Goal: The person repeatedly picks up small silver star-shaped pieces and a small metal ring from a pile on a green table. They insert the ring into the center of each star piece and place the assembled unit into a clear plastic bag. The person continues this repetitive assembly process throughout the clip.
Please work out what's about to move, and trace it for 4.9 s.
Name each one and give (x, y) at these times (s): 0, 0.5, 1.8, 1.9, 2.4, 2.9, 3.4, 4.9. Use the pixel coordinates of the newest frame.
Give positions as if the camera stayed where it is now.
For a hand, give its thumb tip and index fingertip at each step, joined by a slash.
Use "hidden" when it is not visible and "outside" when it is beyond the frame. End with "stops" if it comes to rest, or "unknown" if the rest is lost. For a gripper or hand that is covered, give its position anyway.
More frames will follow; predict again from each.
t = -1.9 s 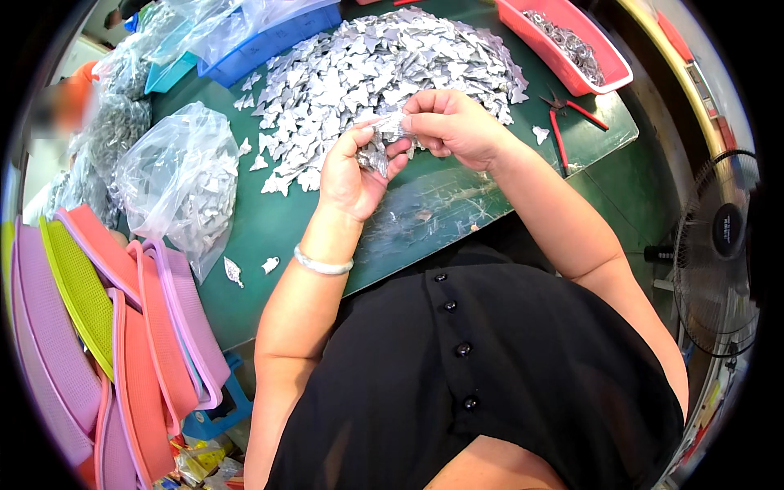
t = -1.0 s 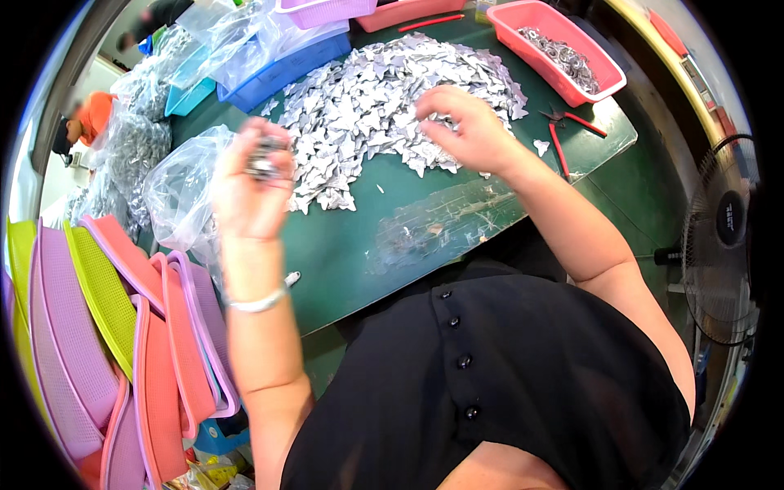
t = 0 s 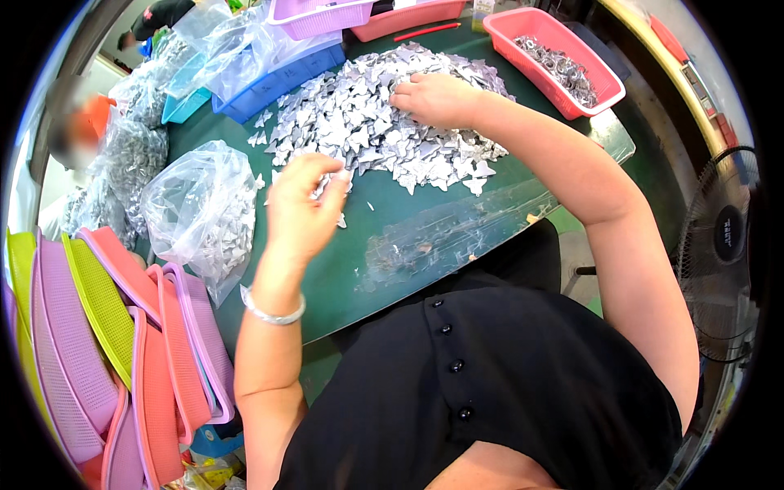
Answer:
bunch of silver metal pieces: hidden (377, 136) (380, 166) (379, 166) (381, 164) (376, 170) (376, 172) (367, 167)
left hand: (342, 174)/(337, 167) (357, 150)/(368, 138) (343, 164)/(366, 154) (345, 164)/(367, 155) (365, 183)/(363, 152) (351, 175)/(364, 155) (349, 167)/(361, 163) (352, 166)/(360, 164)
right hand: (420, 112)/(403, 102) (388, 136)/(376, 132) (390, 141)/(383, 143) (388, 141)/(382, 143) (393, 138)/(384, 139) (389, 144)/(378, 148) (382, 158)/(372, 159) (375, 157)/(359, 141)

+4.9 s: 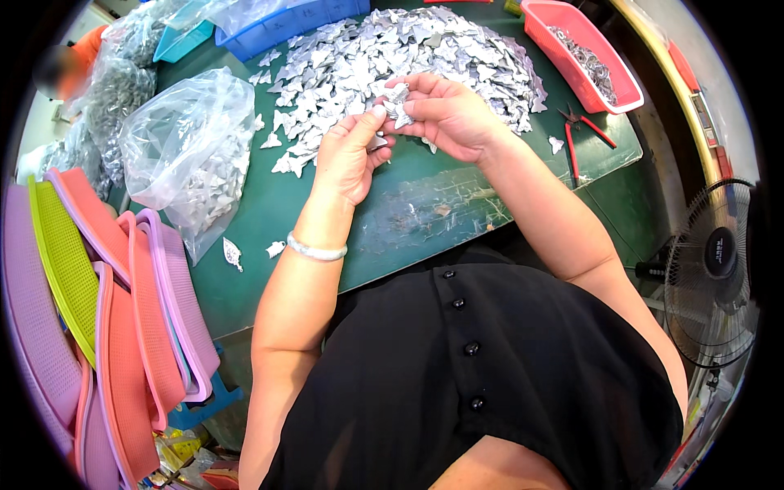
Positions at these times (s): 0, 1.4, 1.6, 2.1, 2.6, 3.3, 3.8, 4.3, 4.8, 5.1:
bunch of silver metal pieces: (393, 115) (287, 189) (299, 184) (311, 166) (336, 174) (348, 175) (362, 171) (336, 147) hidden hidden
silver star-shaped metal piece: hidden hidden hidden hidden hidden hidden hidden (404, 119) (456, 104) (443, 102)
left hand: (377, 111)/(384, 112) (286, 209)/(281, 193) (310, 197)/(294, 175) (295, 167)/(307, 165) (302, 156)/(326, 150) (313, 149)/(347, 138) (337, 143)/(364, 134) (319, 125)/(328, 112) (171, 112)/(175, 109) (197, 71)/(193, 60)
right hand: (407, 105)/(389, 86) (305, 150)/(281, 166) (317, 148)/(291, 159) (335, 157)/(309, 143) (365, 161)/(328, 105) (371, 174)/(349, 160) (377, 169)/(370, 158) (413, 111)/(406, 111) (464, 96)/(449, 86) (460, 100)/(442, 91)

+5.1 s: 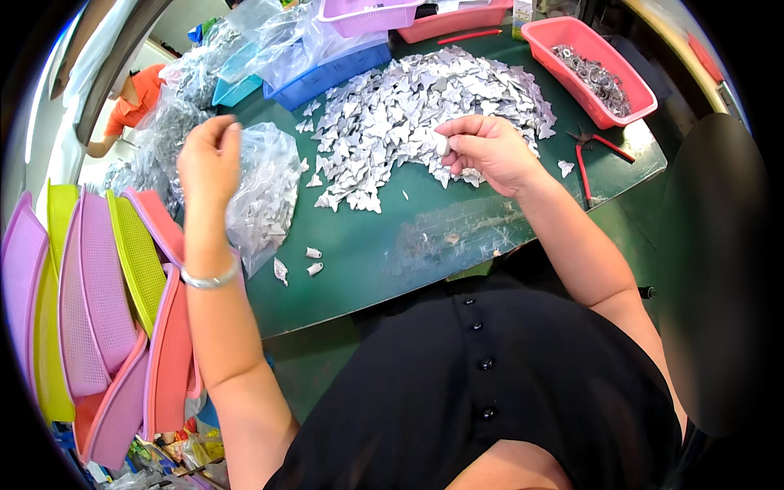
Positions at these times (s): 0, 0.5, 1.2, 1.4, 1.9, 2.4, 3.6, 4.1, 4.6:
silver star-shaped metal piece: (440, 143) (403, 131) (243, 109) (235, 113) (245, 112) (245, 109) (239, 111) stops
left hand: (245, 132)/(241, 122) (407, 142)/(399, 121) (226, 111)/(249, 111) (218, 118)/(241, 119) (226, 114)/(251, 116) (224, 111)/(251, 113) (219, 113)/(247, 114) unknown
right hand: (453, 140)/(438, 133) (417, 122)/(409, 113) (252, 114)/(249, 108) (259, 100)/(258, 94) (378, 65)/(376, 63) (449, 93)/(436, 71) unknown

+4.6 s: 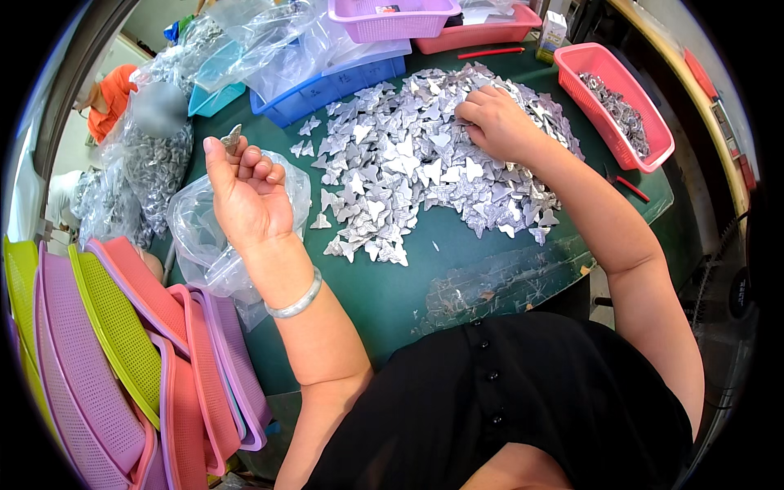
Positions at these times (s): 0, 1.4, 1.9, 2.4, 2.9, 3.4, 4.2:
silver star-shaped metal piece: (230, 140) (362, 230) (394, 238) (393, 237) (391, 223) (392, 128) (412, 140)
left hand: (203, 142)/(241, 142) (346, 229)/(369, 233) (378, 233)/(398, 241) (378, 232)/(398, 239) (378, 220)/(395, 221) (401, 138)/(389, 125) (406, 143)/(416, 135)
right hand: (473, 126)/(467, 120) (480, 129)/(474, 121) (479, 130)/(472, 120) (479, 130)/(472, 120) (478, 130)/(473, 121) (458, 127)/(440, 106) (429, 143)/(427, 134)

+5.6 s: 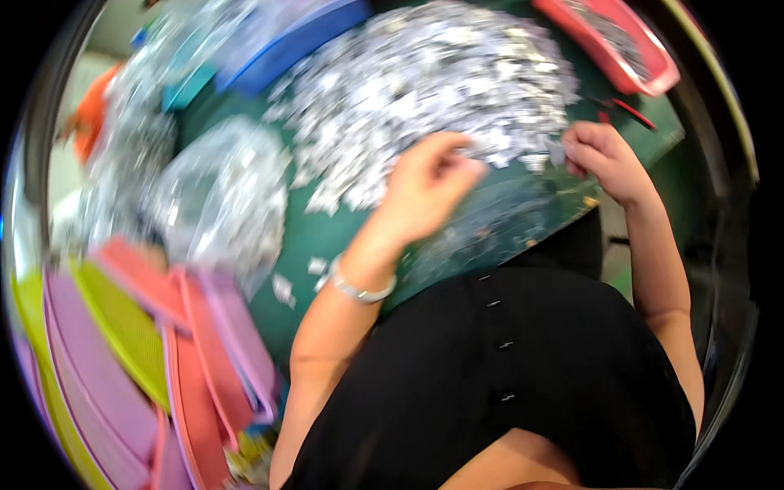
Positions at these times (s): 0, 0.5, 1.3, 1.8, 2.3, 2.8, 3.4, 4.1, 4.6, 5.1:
silver star-shaped metal piece: hidden (373, 256) (347, 271) (354, 236) (170, 187) (187, 192) hidden hidden hidden hidden
bunch of silver metal pieces: hidden hidden hidden hidden hidden hidden hidden (429, 63) (461, 47) (440, 91)
left hand: (475, 170)/(469, 148) (374, 257)/(378, 262) (339, 267)/(346, 266) (352, 237)/(358, 218) (161, 190)/(164, 167) (183, 194)/(182, 175) (427, 120)/(435, 116) (452, 110)/(442, 95) (456, 120)/(444, 112) (412, 96)/(425, 91)
right hand: (564, 151)/(563, 161) (447, 241)/(444, 234) (462, 239)/(454, 233) (475, 219)/(466, 213) (532, 112)/(530, 99) (488, 93)/(487, 76) (479, 105)/(478, 99) (448, 62)/(431, 54) (457, 50)/(458, 48) (445, 61)/(449, 65)

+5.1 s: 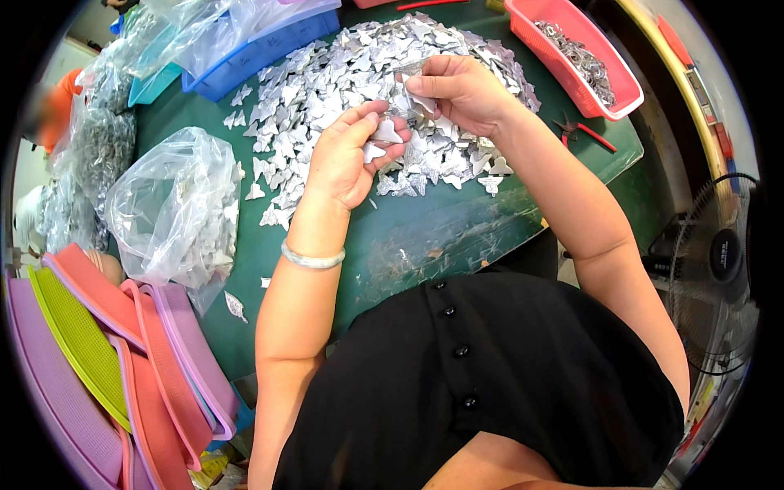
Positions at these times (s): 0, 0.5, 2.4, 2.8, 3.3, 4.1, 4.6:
bunch of silver metal pieces: (402, 110) (395, 116) (387, 116) (375, 126) (378, 135) hidden hidden
left hand: (373, 113)/(386, 108) (373, 113)/(385, 113) (375, 117)/(378, 108) (348, 111)/(370, 102) (362, 106)/(381, 106) (170, 154)/(164, 138) (396, 134)/(388, 118)
right hand: (411, 80)/(414, 84) (403, 94)/(400, 95) (407, 82)/(393, 86) (407, 87)/(394, 86) (401, 106)/(390, 100) (417, 127)/(399, 96) (417, 121)/(406, 102)

